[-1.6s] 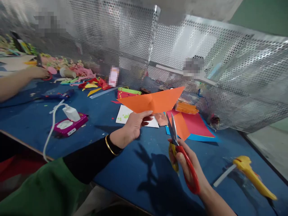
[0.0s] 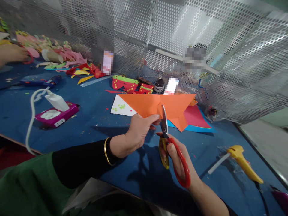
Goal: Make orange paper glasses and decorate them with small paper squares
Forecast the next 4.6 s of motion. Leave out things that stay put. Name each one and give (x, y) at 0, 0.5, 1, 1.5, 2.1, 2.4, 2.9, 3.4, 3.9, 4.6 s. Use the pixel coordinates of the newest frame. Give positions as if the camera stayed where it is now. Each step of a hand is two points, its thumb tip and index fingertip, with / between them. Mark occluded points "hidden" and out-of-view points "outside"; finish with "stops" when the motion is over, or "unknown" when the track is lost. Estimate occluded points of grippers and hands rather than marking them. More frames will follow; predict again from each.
folded orange paper: (158, 106) (159, 105) (159, 105) (158, 106) (162, 113) (158, 116) (155, 118) stops
red and yellow handled scissors: (169, 144) (169, 144) (169, 144) (168, 144) (183, 147) (180, 149) (178, 149) (178, 151) (178, 152) (176, 153)
left hand: (160, 115)/(159, 117) (160, 115)/(161, 117) (160, 115)/(161, 117) (161, 116)/(159, 117) (148, 104)/(148, 100) (156, 120)/(153, 115) (154, 120)/(151, 118) stops
right hand: (167, 142)/(157, 136) (168, 142)/(157, 136) (166, 142)/(157, 136) (163, 142)/(157, 136) (174, 149)/(169, 138) (173, 154)/(166, 143) (173, 156)/(166, 142) (177, 161)/(166, 144) (176, 163)/(164, 143) (171, 161)/(163, 143)

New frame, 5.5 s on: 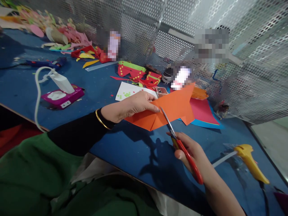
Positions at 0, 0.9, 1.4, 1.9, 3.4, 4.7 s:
folded orange paper: (162, 111) (162, 111) (161, 111) (150, 103) (160, 128) (154, 141)
red and yellow handled scissors: hidden (179, 144) (178, 143) (194, 146) (199, 127) (199, 127)
left hand: (160, 111)/(160, 108) (160, 112)/(159, 109) (159, 112)/(159, 108) (149, 105)/(151, 102) (162, 129)/(160, 126) (156, 147)/(156, 144)

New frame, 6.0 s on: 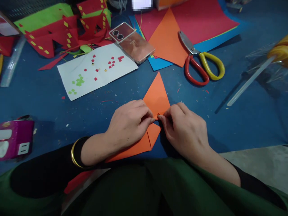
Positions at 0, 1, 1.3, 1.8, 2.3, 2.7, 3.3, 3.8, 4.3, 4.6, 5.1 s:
left hand: (152, 117)/(149, 121) (153, 119)/(153, 120) (149, 127)/(153, 121) (150, 129)/(154, 123) (147, 129)/(154, 121) (144, 123)/(152, 119) (146, 130)/(153, 120) stops
right hand: (161, 114)/(167, 119) (162, 112)/(168, 118) (169, 110)/(172, 115) (169, 128)/(163, 118) (176, 132)/(163, 118) (171, 131)/(163, 120) (170, 130)/(164, 118) (161, 130)/(156, 121) (171, 130)/(164, 118) (173, 130)/(164, 118) (184, 125)/(169, 114)

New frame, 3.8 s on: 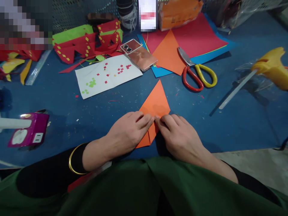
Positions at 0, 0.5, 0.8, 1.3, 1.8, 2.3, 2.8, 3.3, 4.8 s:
left hand: (147, 127)/(154, 118) (146, 128)/(152, 119) (146, 127)/(152, 119) (146, 126)/(152, 118) (146, 127)/(154, 117) (146, 127)/(152, 119) (146, 127)/(152, 120) (159, 139)/(153, 120) (145, 129)/(143, 126)
right hand: (160, 127)/(156, 120) (169, 127)/(163, 118) (171, 128)/(163, 118) (181, 124)/(168, 113) (168, 128)/(158, 115) (163, 131)/(154, 119) (174, 127)/(162, 117) (166, 118)/(160, 116) (153, 137)/(162, 138)

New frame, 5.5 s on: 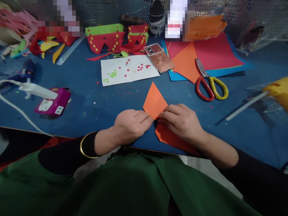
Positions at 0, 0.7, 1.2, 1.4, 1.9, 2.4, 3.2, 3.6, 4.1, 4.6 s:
left hand: (151, 123)/(151, 122) (148, 114)/(149, 117) (149, 114)/(147, 117) (147, 114)/(145, 115) (150, 114)/(148, 116) (151, 113)/(148, 115) (146, 112)/(145, 112) (149, 112)/(148, 116) (150, 114)/(146, 116) (150, 112)/(145, 115)

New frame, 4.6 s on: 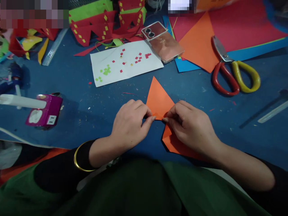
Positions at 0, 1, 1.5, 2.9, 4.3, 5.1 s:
left hand: (153, 116)/(148, 119) (159, 137)/(161, 119) (158, 136)/(160, 120) (155, 138)/(155, 122) (152, 137)/(157, 122) (160, 143)/(164, 123)
right hand: (168, 116)/(171, 121) (179, 116)/(173, 113) (177, 131)/(167, 120) (177, 133)/(165, 121) (179, 131)/(164, 121) (178, 131)/(166, 121)

